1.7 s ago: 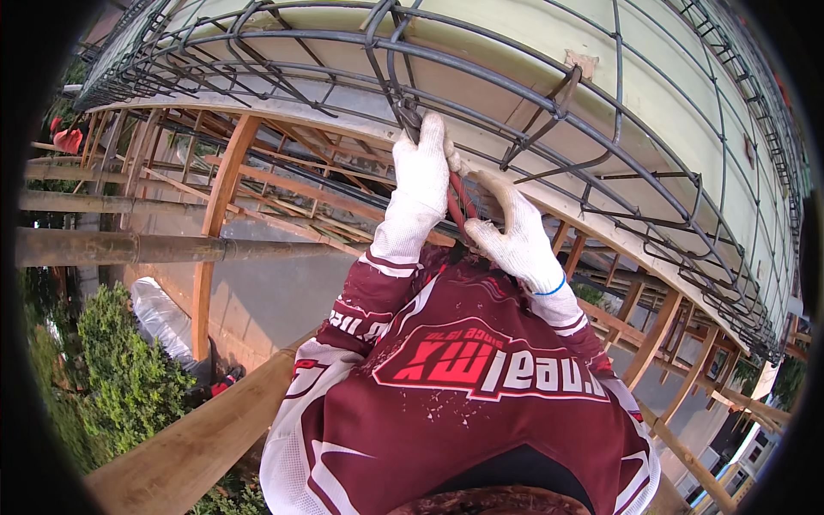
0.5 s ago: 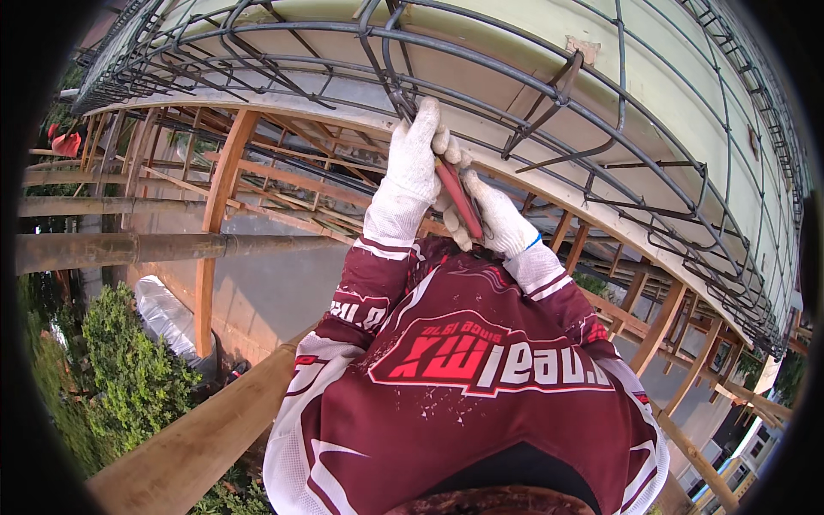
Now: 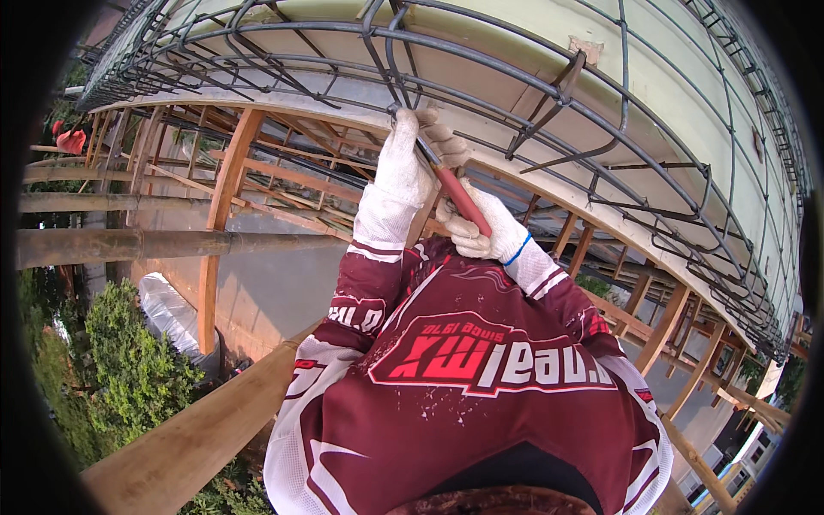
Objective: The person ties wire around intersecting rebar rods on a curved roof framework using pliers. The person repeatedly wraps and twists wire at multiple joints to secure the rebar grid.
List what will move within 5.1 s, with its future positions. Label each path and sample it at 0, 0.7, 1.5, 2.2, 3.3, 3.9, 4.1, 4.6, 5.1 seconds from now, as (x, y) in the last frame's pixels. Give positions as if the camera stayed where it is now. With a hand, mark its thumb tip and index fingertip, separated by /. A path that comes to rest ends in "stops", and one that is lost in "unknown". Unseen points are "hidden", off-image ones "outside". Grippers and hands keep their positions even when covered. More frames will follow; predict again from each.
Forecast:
red-handled pliers: (439, 167) (459, 169) (522, 190) (781, 242) (742, 212) stops
piece of thin tie wire: hidden (420, 126) (501, 138) (480, 100) (554, 211) (554, 213) (555, 211) (571, 226) (573, 233)
left hand: (396, 110)/(433, 117) (428, 134)/(443, 130) (503, 155)/(504, 159) (479, 112)/(494, 110) (557, 223)/(555, 229) (527, 205)/(531, 204) (531, 206)/(533, 202) (547, 214)/(548, 220) (547, 187)/(550, 210)
right hand: (469, 177)/(446, 215) (473, 217)/(476, 182) (536, 249)/(544, 222) (762, 336)/(777, 313) (561, 215)/(551, 193) (608, 215)/(602, 200) (608, 220)/(601, 206) (613, 236)/(604, 225) (622, 250)/(617, 241)

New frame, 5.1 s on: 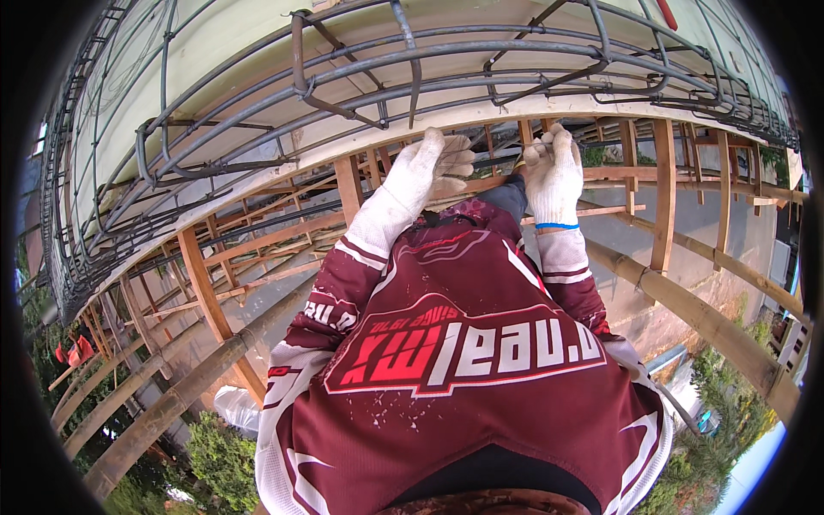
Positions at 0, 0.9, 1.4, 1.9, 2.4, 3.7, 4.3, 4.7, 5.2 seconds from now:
piece of thin tie wire: (500, 149) (496, 150) (496, 152) (527, 155) (517, 154) (479, 166) (484, 180) (498, 188) (518, 191)
left hand: (435, 130)/(463, 143) (454, 166)/(447, 144) (446, 155)/(450, 151) (416, 158)/(427, 161) (445, 156)/(452, 161) (415, 144)/(435, 150) (384, 151)/(392, 186) (363, 159)/(386, 189) (364, 158)/(391, 182)
right hand: (564, 133)/(555, 126) (576, 135)/(565, 130) (573, 136)/(565, 130) (630, 163)/(625, 157) (610, 148)/(601, 140) (512, 171)/(503, 163) (579, 173)/(569, 168) (612, 176)/(606, 170) (647, 181)/(639, 190)

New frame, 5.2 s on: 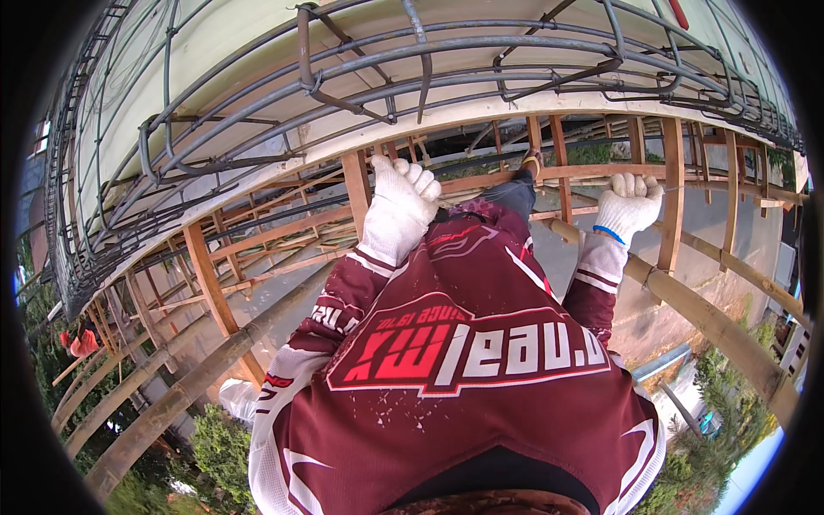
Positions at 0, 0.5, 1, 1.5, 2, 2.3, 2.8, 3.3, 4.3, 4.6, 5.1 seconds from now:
piece of thin tie wire: (528, 188) (566, 180) (563, 160) (551, 174) (530, 173) (506, 183) (454, 163) (414, 182) (414, 145) (405, 121) (390, 122)
left hand: (372, 153)/(399, 177) (495, 177)/(489, 158) (496, 174)/(492, 171) (453, 207)/(441, 208) (425, 204)/(417, 203) (399, 216)/(390, 217) (434, 187)/(435, 172) (372, 211)/(381, 207) (374, 184)/(378, 173) (377, 168)/(379, 155) (363, 158)/(366, 148)
right hand: (657, 180)/(649, 189) (645, 174)/(624, 184) (693, 153)/(671, 144) (660, 160)/(650, 148) (648, 148)/(637, 136) (626, 154)/(618, 144) (491, 137)/(477, 132) (452, 174)/(451, 171) (455, 150)/(452, 134) (424, 91)/(421, 106) (402, 94)/(405, 109)

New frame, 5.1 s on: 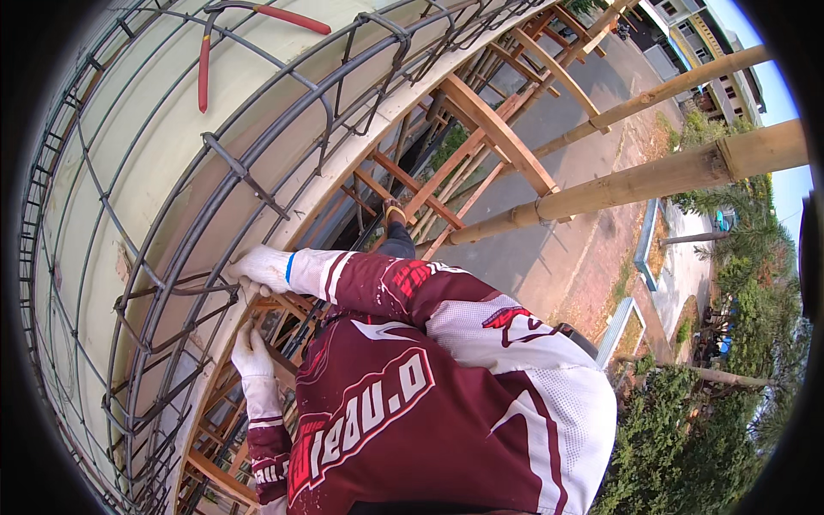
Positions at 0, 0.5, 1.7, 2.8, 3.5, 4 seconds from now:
left hand: (250, 330)/(248, 320) (262, 311)/(262, 302) (261, 302)/(260, 291) (259, 294)/(254, 281) (264, 297)/(260, 289) (258, 294)/(257, 283)
right hand: (228, 273)/(238, 282) (239, 267)/(250, 292) (250, 292)/(245, 276) (253, 279)/(249, 290) (245, 279)/(244, 290) (249, 285)/(250, 289)

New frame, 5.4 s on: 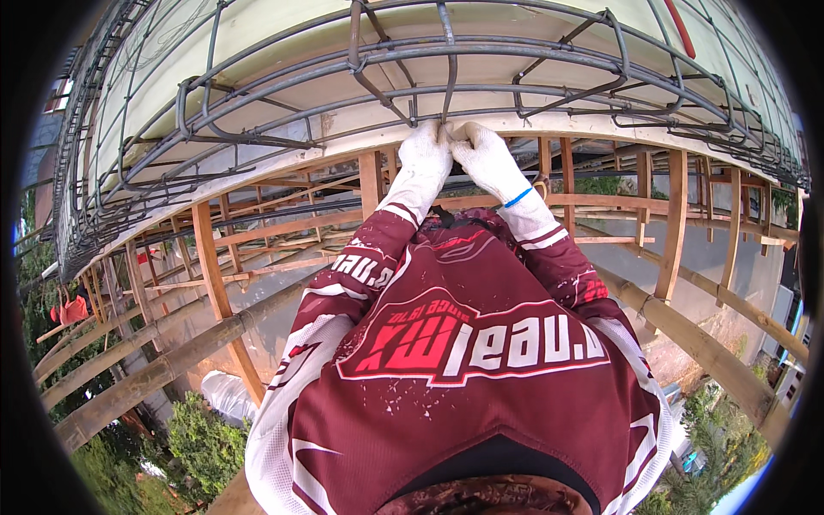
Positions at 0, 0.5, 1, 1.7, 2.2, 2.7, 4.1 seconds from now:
piece of thin tie wire: (444, 125) (457, 120) (452, 124) (444, 131) (464, 131) (458, 130) (451, 116)
right hand: (453, 141)/(456, 139) (473, 129)/(472, 126) (468, 133)/(470, 130) (455, 158)/(454, 153) (484, 130)/(483, 126) (472, 147)/(474, 130) (462, 99)/(459, 107)

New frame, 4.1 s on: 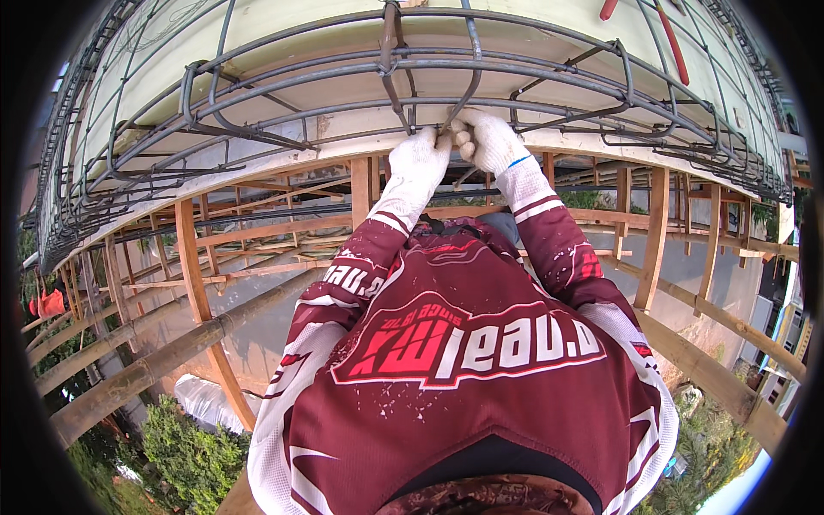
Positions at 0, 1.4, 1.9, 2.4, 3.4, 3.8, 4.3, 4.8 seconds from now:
piece of thin tie wire: (447, 126) (444, 128) (447, 128) (443, 130) (440, 136) (436, 139) (455, 145) (463, 140)
left hand: (447, 135)/(432, 143) (445, 138)/(433, 142) (448, 135)/(434, 141) (443, 138)/(435, 139) (459, 162)/(455, 154) (431, 150)/(428, 141) (455, 184)/(453, 181) (499, 168)/(494, 161)
right hand: (459, 110)/(455, 118) (450, 140)/(453, 129) (456, 138)/(458, 130) (455, 144)/(457, 141) (445, 148)/(445, 143) (448, 135)/(435, 138) (471, 166)/(446, 174) (480, 185)/(466, 171)

